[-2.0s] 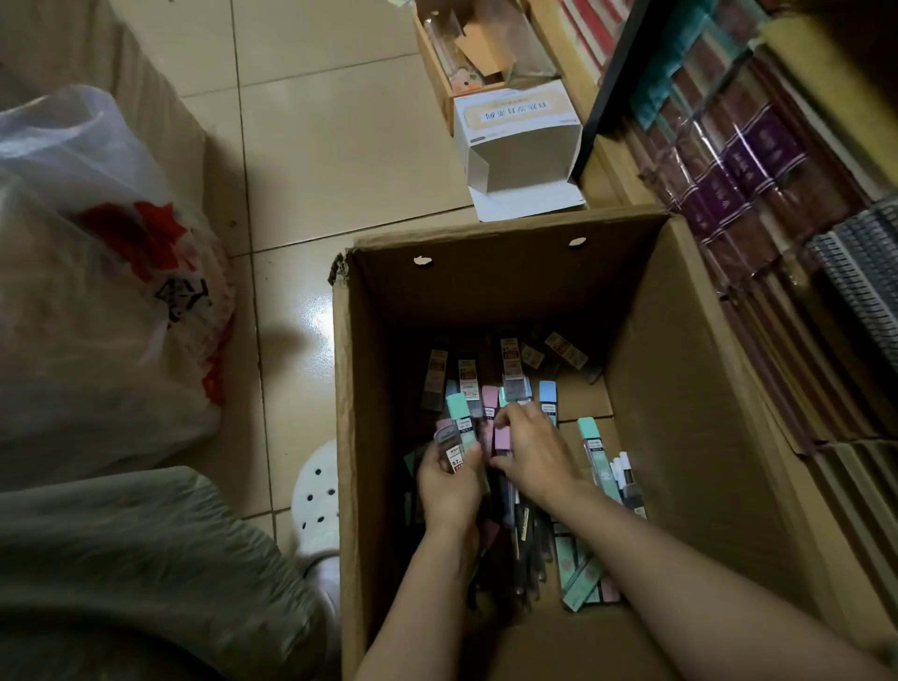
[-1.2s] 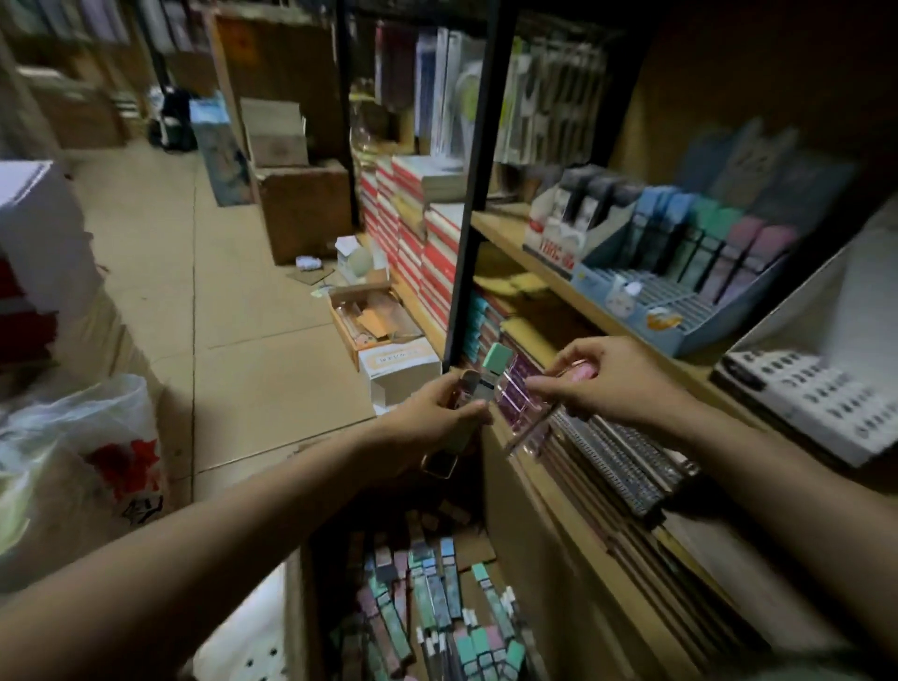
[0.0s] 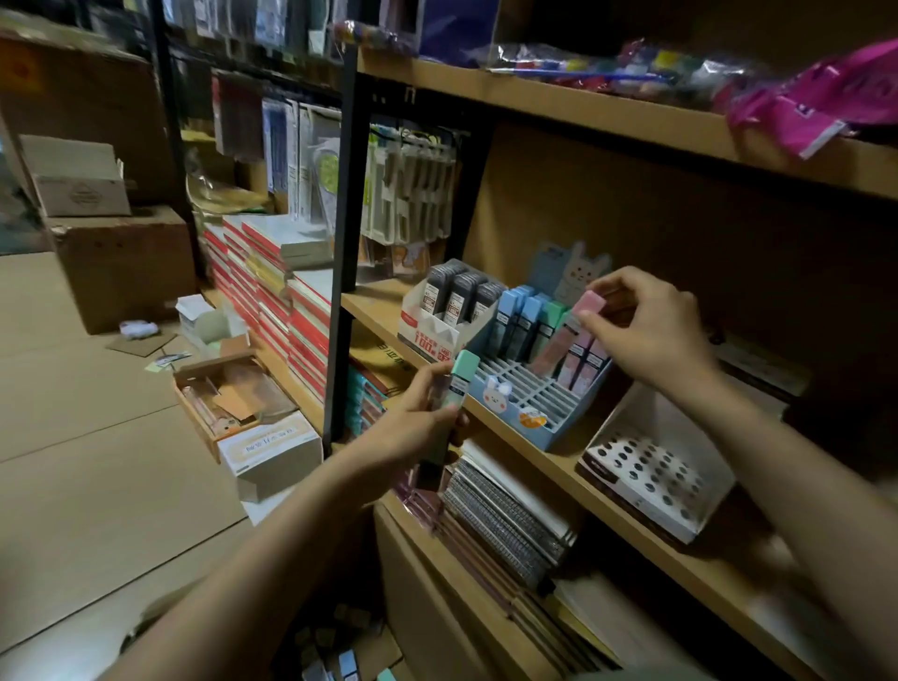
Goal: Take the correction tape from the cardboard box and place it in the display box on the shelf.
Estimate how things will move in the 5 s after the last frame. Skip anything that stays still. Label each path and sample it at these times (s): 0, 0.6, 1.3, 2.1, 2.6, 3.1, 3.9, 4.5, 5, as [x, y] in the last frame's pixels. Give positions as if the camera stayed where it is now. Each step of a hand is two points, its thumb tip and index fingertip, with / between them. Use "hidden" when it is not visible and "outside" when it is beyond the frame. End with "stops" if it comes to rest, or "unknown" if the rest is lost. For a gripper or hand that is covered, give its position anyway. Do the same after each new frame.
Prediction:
pink-capped slim case: [565, 334] [577, 356] [578, 355] [571, 363] [579, 339] stops
green-capped slim case: [455, 393] [443, 379] [474, 373] [486, 379] [502, 389] [546, 326] [536, 337] hidden hidden
dark case with white and red label: [432, 447] [425, 435] [461, 431] [467, 422] [480, 422] [459, 406] [454, 395] [453, 349] [443, 265]
left hand: [455, 405]/[460, 362] [446, 396]/[448, 353] [479, 392]/[484, 350] [487, 397]/[486, 367] [506, 396]/[510, 380] [460, 388]/[466, 366] [456, 384]/[455, 356] [453, 346]/[452, 332] [471, 321]/[407, 279]
right hand: [579, 312]/[585, 294] [584, 325]/[588, 320] [581, 328]/[588, 318] [575, 335]/[585, 330] [514, 358]/[513, 337] [554, 303]/[560, 290] [542, 323]/[553, 313] [457, 313]/[461, 302] [450, 233]/[454, 228]

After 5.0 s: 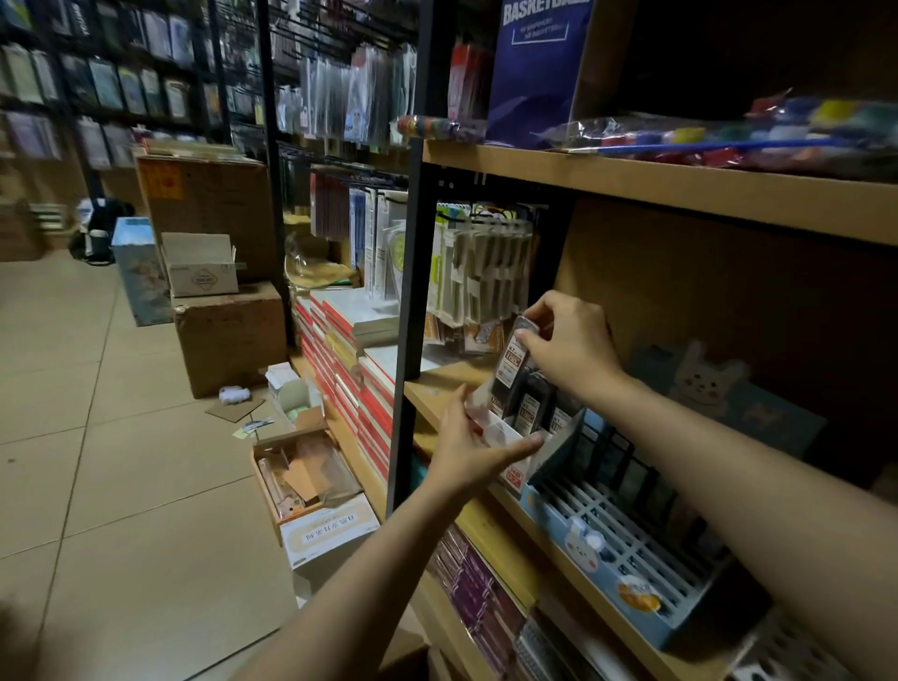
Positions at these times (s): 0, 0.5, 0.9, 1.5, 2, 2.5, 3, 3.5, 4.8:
dark case with white and red label: [512, 364] [499, 395] stops
left hand: [547, 440]/[470, 377] [541, 448]/[472, 383] [537, 445]/[472, 389] outside outside outside outside outside outside
right hand: [521, 328]/[525, 322] [496, 373]/[499, 360] [548, 386]/[530, 377] outside outside outside outside outside outside

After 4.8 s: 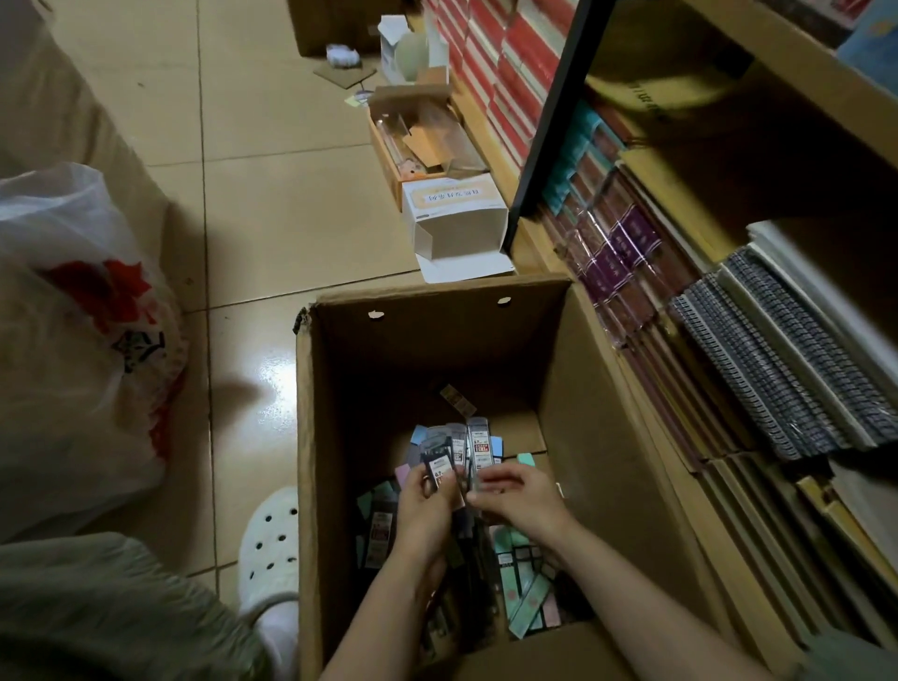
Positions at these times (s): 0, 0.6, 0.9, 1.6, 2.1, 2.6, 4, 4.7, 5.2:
dark case with white and red label: [442, 475] [450, 467] [494, 391] outside outside outside outside outside outside
green-capped slim case: [526, 462] [518, 470] [530, 420] outside outside outside outside outside outside
left hand: [457, 472]/[459, 463] [457, 469]/[460, 464] [501, 389]/[499, 386] outside outside outside outside outside outside
right hand: [468, 496]/[476, 478] [521, 481]/[527, 438] [537, 412]/[545, 354] unknown

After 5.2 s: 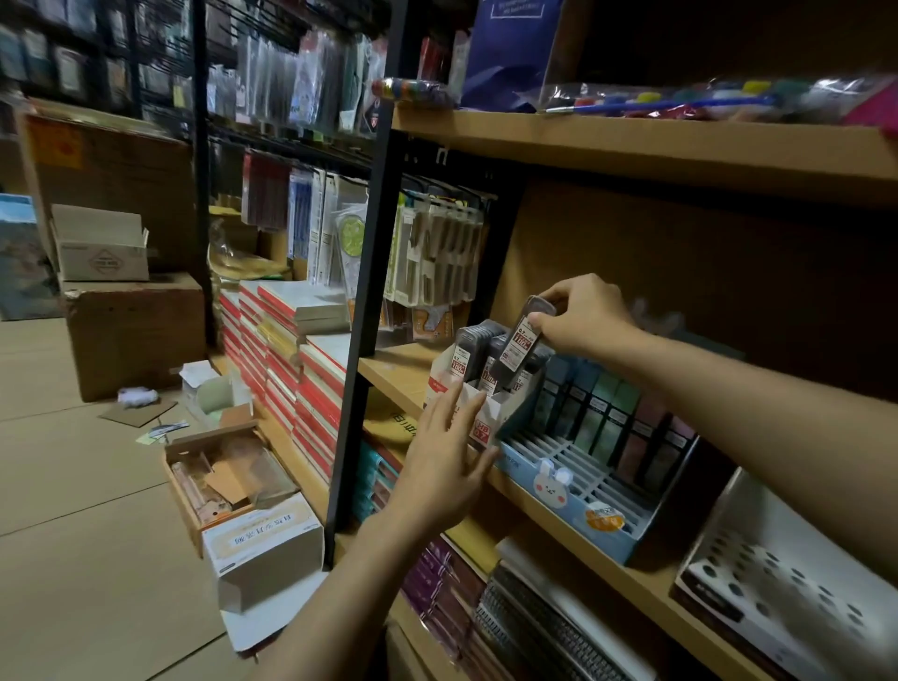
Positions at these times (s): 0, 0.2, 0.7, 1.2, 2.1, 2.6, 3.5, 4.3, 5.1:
dark case with white and red label: [521, 344] [505, 348] [486, 367] stops
dark case with white and red label: hidden hidden hidden hidden outside outside outside outside [388, 541]
dark case with white and red label: hidden hidden hidden hidden outside outside outside outside [413, 566]
green-capped slim case: hidden hidden hidden hidden outside outside outside outside [494, 592]
left hand: [499, 444]/[482, 380] [497, 438]/[484, 377] [486, 447]/[480, 379] [457, 532]/[469, 504] outside outside outside outside [412, 571]/[402, 537]
right hand: [529, 312]/[530, 306] [515, 318]/[518, 315] [487, 346]/[494, 332] [516, 484]/[503, 472] outside outside outside outside [504, 563]/[522, 536]

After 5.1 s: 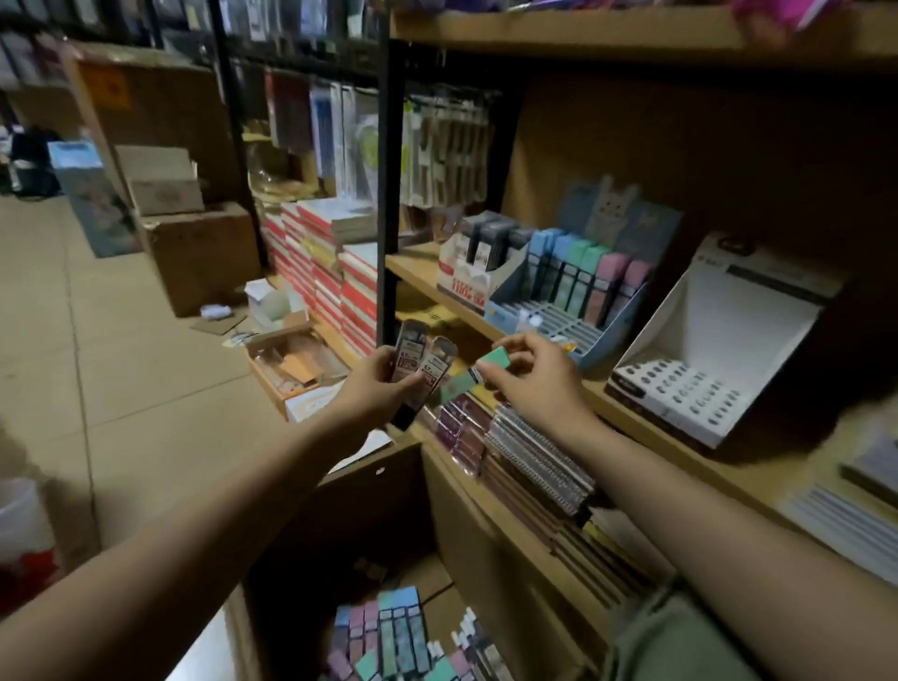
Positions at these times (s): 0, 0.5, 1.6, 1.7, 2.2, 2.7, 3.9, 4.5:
dark case with white and red label: [407, 358] [445, 307] [468, 306] [468, 304] [462, 294] [433, 302] [449, 296] [519, 215]
dark case with white and red label: [427, 378] [467, 320] [489, 317] [490, 315] [512, 262] [489, 229] [485, 252] [485, 252]
green-capped slim case: [471, 376] [543, 276] [562, 271] stops
left hand: [423, 374]/[417, 358] [458, 314]/[457, 302] [480, 306]/[479, 296] [480, 305]/[481, 295] [471, 285]/[477, 281] [443, 293]/[444, 287] [458, 297]/[449, 275] [495, 294]/[479, 249]
right hand: [478, 361]/[493, 348] [553, 253]/[563, 235] [556, 256]/[571, 234] [537, 243]/[547, 225] [520, 224]/[525, 217] [490, 194]/[497, 189] [506, 235]/[513, 225] [525, 185]/[528, 170]

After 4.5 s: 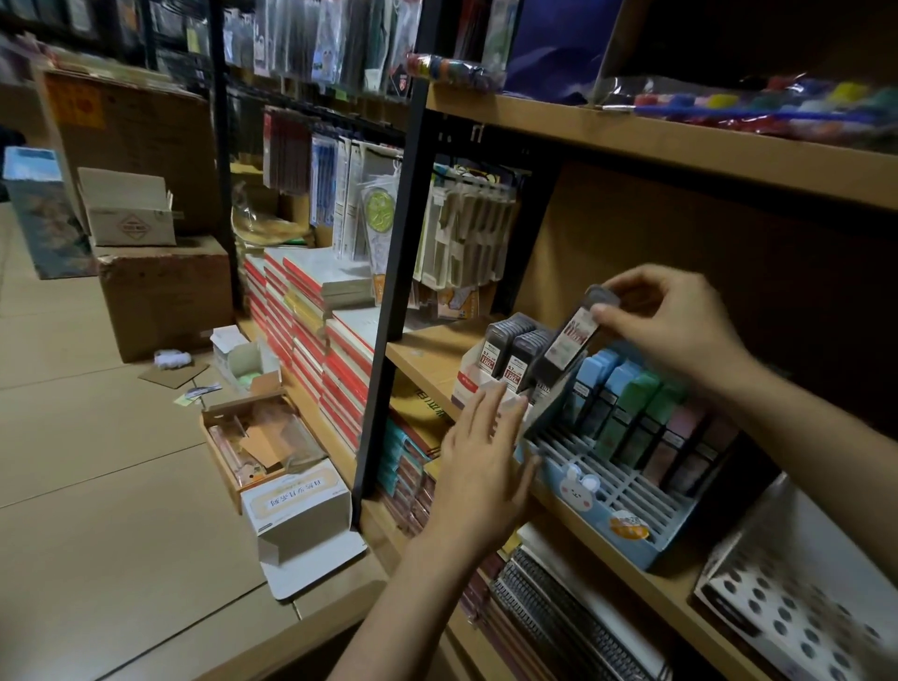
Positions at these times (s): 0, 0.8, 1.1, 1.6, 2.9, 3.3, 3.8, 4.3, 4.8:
dark case with white and red label: [572, 338] [549, 379] [547, 380] [547, 380] hidden hidden hidden hidden hidden
left hand: [544, 449]/[523, 382] [524, 473]/[527, 392] [530, 483]/[530, 399] outside outside outside outside outside outside
right hand: [590, 311]/[595, 292] [545, 366]/[551, 344] [605, 329]/[595, 317] outside outside outside outside outside outside

